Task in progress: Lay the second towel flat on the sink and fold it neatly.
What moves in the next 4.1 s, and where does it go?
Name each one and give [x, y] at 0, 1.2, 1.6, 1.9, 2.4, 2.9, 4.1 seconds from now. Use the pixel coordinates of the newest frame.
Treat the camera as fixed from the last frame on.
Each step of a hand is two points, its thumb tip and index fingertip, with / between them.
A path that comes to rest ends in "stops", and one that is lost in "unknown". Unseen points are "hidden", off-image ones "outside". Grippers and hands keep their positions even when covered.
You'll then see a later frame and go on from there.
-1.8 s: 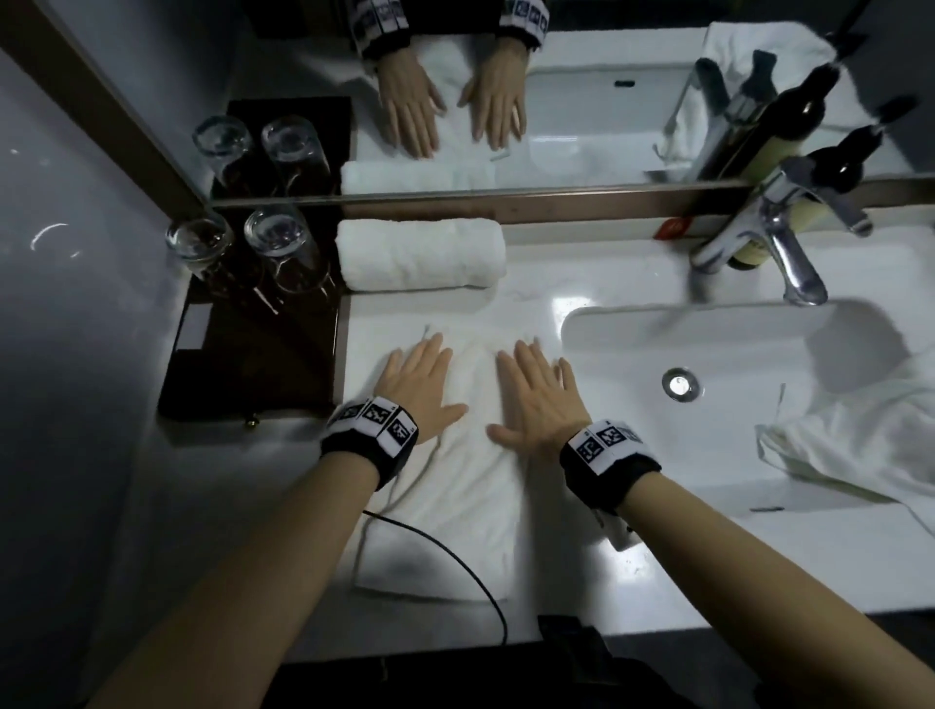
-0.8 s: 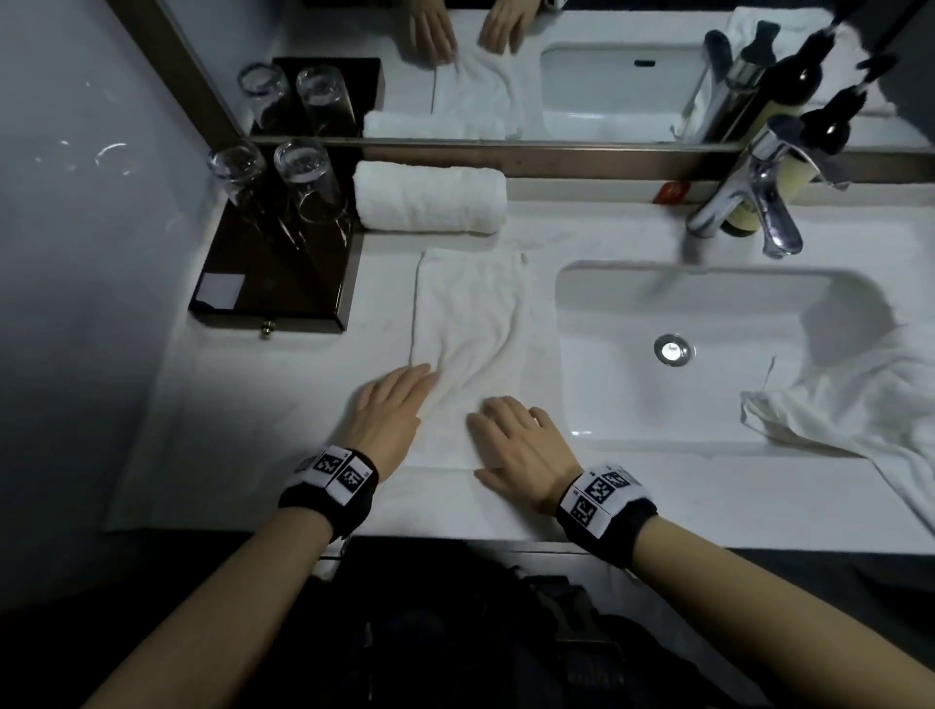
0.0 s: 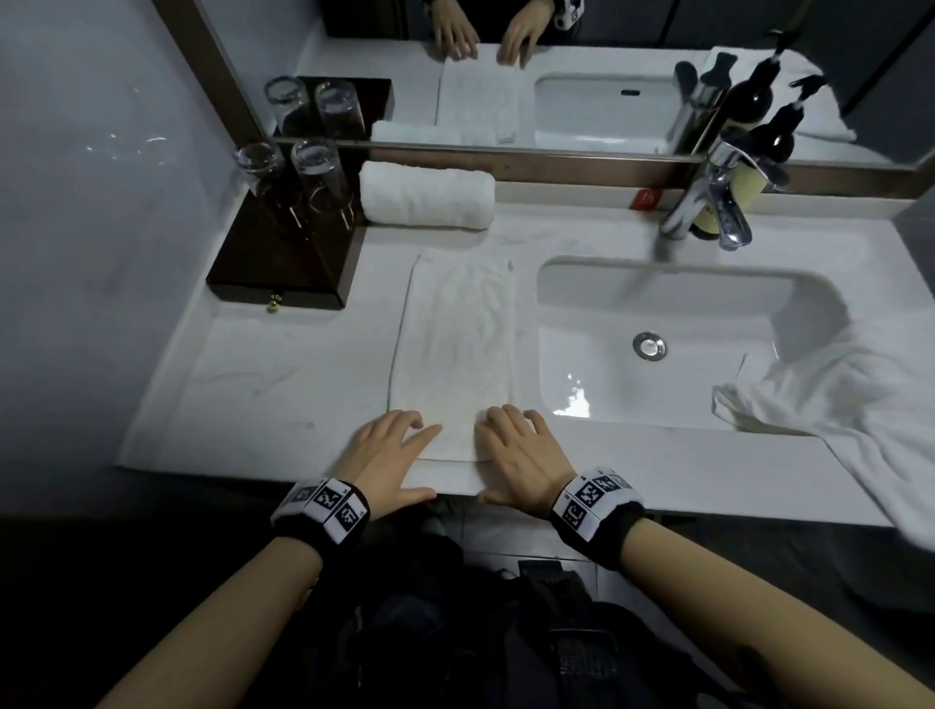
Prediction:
small white towel: [456, 355] [461, 372] [458, 369] [461, 365] [461, 359] [459, 353] [463, 327]
left hand: [433, 492]/[435, 426] [419, 433]/[413, 423] [418, 437]/[431, 433] [427, 429]/[437, 422] [426, 400]/[436, 392] [415, 400]/[436, 395] [412, 359]/[442, 344]
right hand: [480, 497]/[485, 426] [510, 447]/[511, 435] [499, 463]/[497, 456] [504, 428]/[486, 417] [488, 406]/[493, 402] [492, 428]/[486, 415] [504, 390]/[496, 367]

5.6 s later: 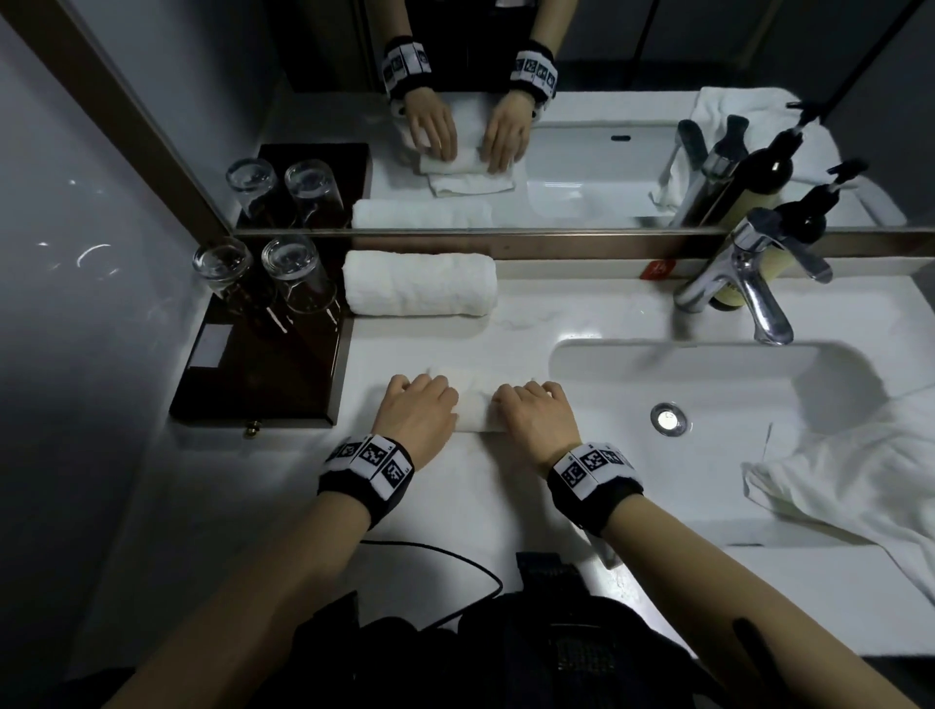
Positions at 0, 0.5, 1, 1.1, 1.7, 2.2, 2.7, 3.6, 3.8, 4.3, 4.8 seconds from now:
small white towel: [476, 405] [482, 395] [487, 384] [486, 383] [450, 347] [433, 343] [427, 335] [429, 330] stops
left hand: [449, 409]/[451, 397] [423, 399]/[461, 373] [440, 368]/[459, 355] [439, 369]/[460, 349] [399, 346]/[411, 344] [394, 336]/[400, 339] [401, 350]/[403, 342] [403, 350]/[404, 332] [403, 350]/[406, 333] [402, 351]/[404, 323] [404, 369]/[408, 356]
right hand: [513, 406]/[504, 398] [522, 422]/[512, 396] [516, 394]/[514, 373] [515, 392]/[514, 372] [472, 346]/[478, 327] [459, 354]/[459, 340] [457, 348]/[449, 333] [449, 352]/[435, 338] [456, 350]/[446, 338] [450, 343]/[442, 309] [448, 363]/[439, 350]

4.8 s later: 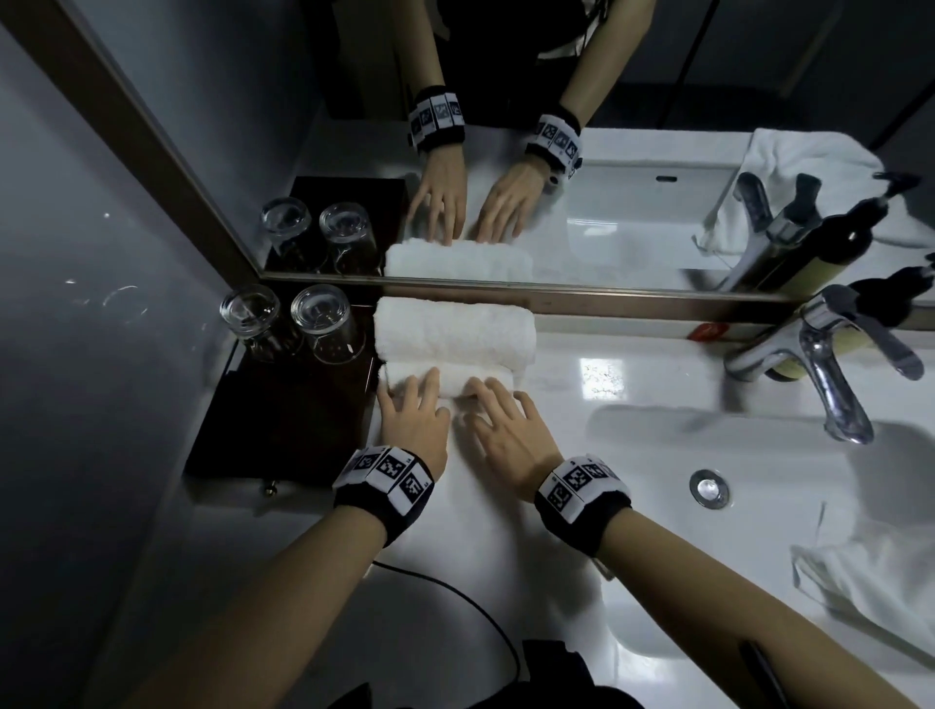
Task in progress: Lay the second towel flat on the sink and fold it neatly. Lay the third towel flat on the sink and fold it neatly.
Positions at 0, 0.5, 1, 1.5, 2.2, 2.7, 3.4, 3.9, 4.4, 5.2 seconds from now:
white towel with red lettering: [877, 582] [877, 582] [877, 582] [877, 582] outside outside [723, 636] outside outside outside
left hand: [432, 432]/[436, 415] [422, 434]/[415, 402] [553, 499]/[554, 473] [739, 596]/[744, 591] outside [934, 619]/[933, 581] [422, 500]/[428, 476] [340, 553]/[329, 569] [346, 620]/[365, 598] [212, 612]/[184, 609]
right hand: [481, 431]/[471, 413] [529, 463]/[512, 426] [624, 544]/[607, 502] [931, 699]/[933, 641] outside outside [855, 613]/[837, 610] [708, 605]/[714, 591] outside/[615, 694] [765, 651]/[792, 636]

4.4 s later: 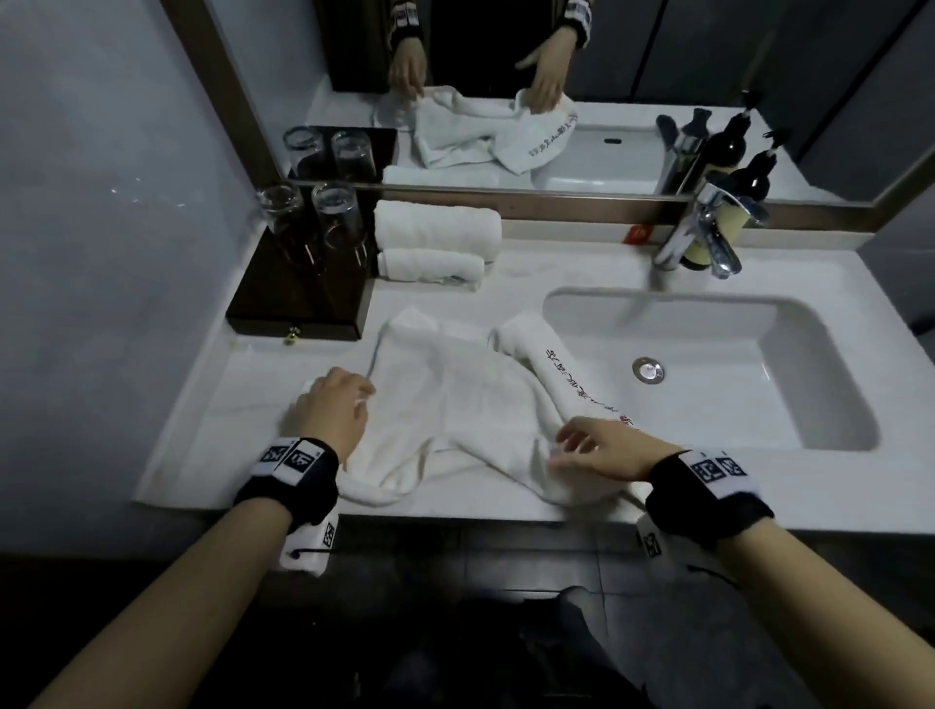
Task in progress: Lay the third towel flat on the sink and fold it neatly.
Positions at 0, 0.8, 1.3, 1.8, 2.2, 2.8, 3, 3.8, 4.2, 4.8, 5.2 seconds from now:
white towel with red lettering: [467, 406] [466, 411] [467, 408] [489, 416] [450, 424] [462, 447] [474, 436] [487, 438] [486, 430] [442, 420] [423, 437]
left hand: [357, 400]/[371, 391] [254, 398]/[231, 401] [354, 454]/[352, 417] [278, 435]/[304, 420] [361, 444]/[360, 441] [512, 400]/[519, 386] [474, 367]/[481, 355] [486, 395]/[465, 387] [409, 356]/[415, 353] [389, 311]/[397, 312] [363, 366]/[360, 352]
right hand: [553, 461]/[557, 447] [669, 424]/[690, 417] [648, 469]/[650, 472] [674, 477]/[695, 460] [646, 479]/[657, 446] [668, 455]/[686, 427] [633, 396]/[621, 381] [564, 343]/[566, 340] [610, 323]/[596, 317] [433, 340]/[430, 305] [392, 360]/[397, 350]

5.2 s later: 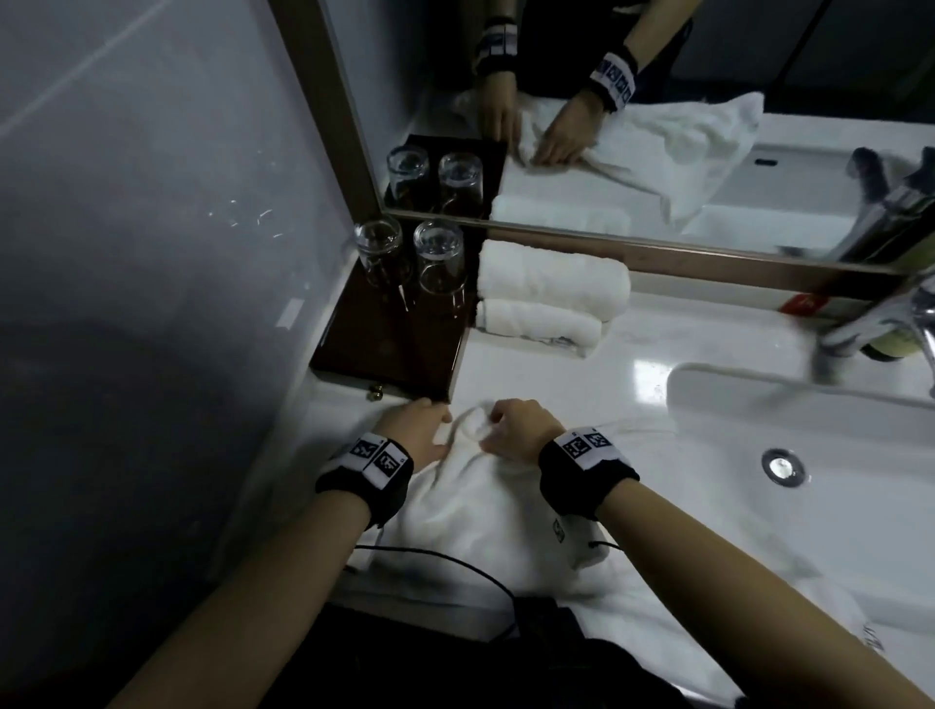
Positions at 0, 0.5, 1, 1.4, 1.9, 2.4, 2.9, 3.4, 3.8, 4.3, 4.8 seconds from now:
white towel with red lettering: [504, 519] [522, 524] [519, 531] [491, 490] [503, 481] [541, 490] [556, 515] [525, 517] [443, 454] stops
left hand: [451, 445]/[448, 421] [471, 453]/[461, 440] [474, 442]/[458, 411] [404, 351]/[374, 333] [486, 454]/[501, 409] [565, 544]/[577, 496] [598, 640]/[592, 607] [512, 612]/[516, 576] [338, 560]/[322, 517] [293, 555]/[312, 512] [319, 534]/[292, 498]
right hand: [485, 442]/[489, 426] [531, 437]/[528, 434] [521, 428]/[503, 437] [503, 421]/[512, 366] [521, 462]/[528, 416] [714, 576]/[725, 527] [830, 691]/[887, 693] [758, 552]/[770, 514] [403, 525]/[395, 464] [380, 520]/[371, 508] [379, 509]/[354, 472]

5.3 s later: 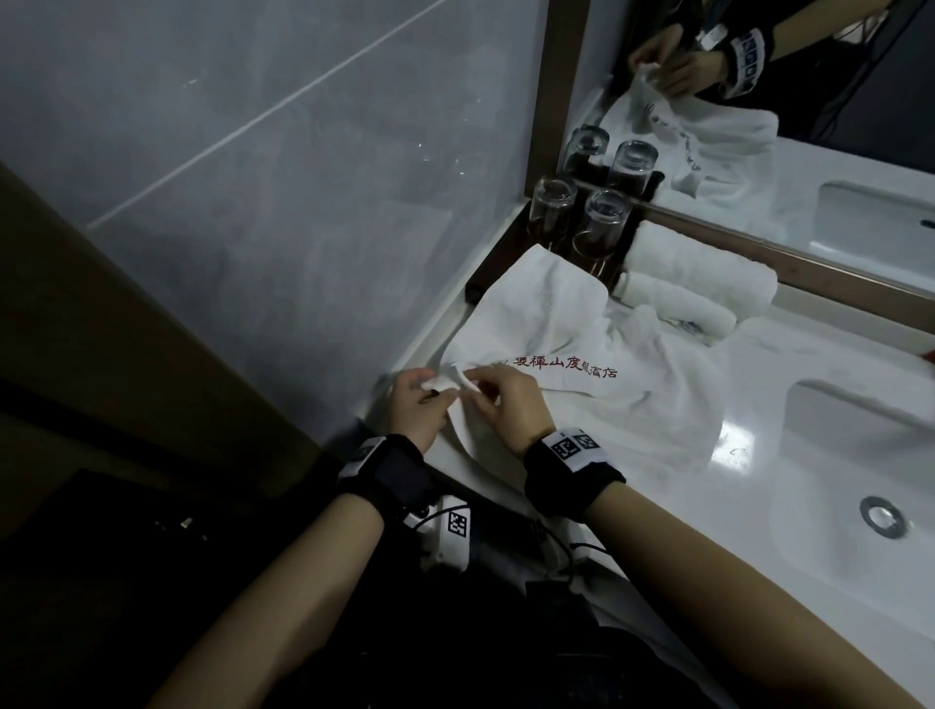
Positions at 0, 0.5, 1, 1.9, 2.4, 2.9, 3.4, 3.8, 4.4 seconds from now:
white towel with red lettering: [577, 377] [577, 377] [577, 372] [641, 376] [813, 239] [889, 183] [728, 365] [687, 418] [671, 478]
left hand: [452, 396]/[433, 374] [441, 393]/[423, 351] [430, 372]/[445, 355] [562, 316]/[579, 310] [690, 94]/[720, 74] [712, 42]/[756, 15] [583, 352]/[580, 350] [519, 431]/[531, 437] [507, 508]/[504, 503]
right hand: [465, 391]/[462, 375] [463, 387]/[458, 377] [540, 420]/[536, 398] [784, 474]/[778, 427] outside outside [879, 477]/[861, 469] [803, 562]/[776, 563] [782, 668]/[776, 650]

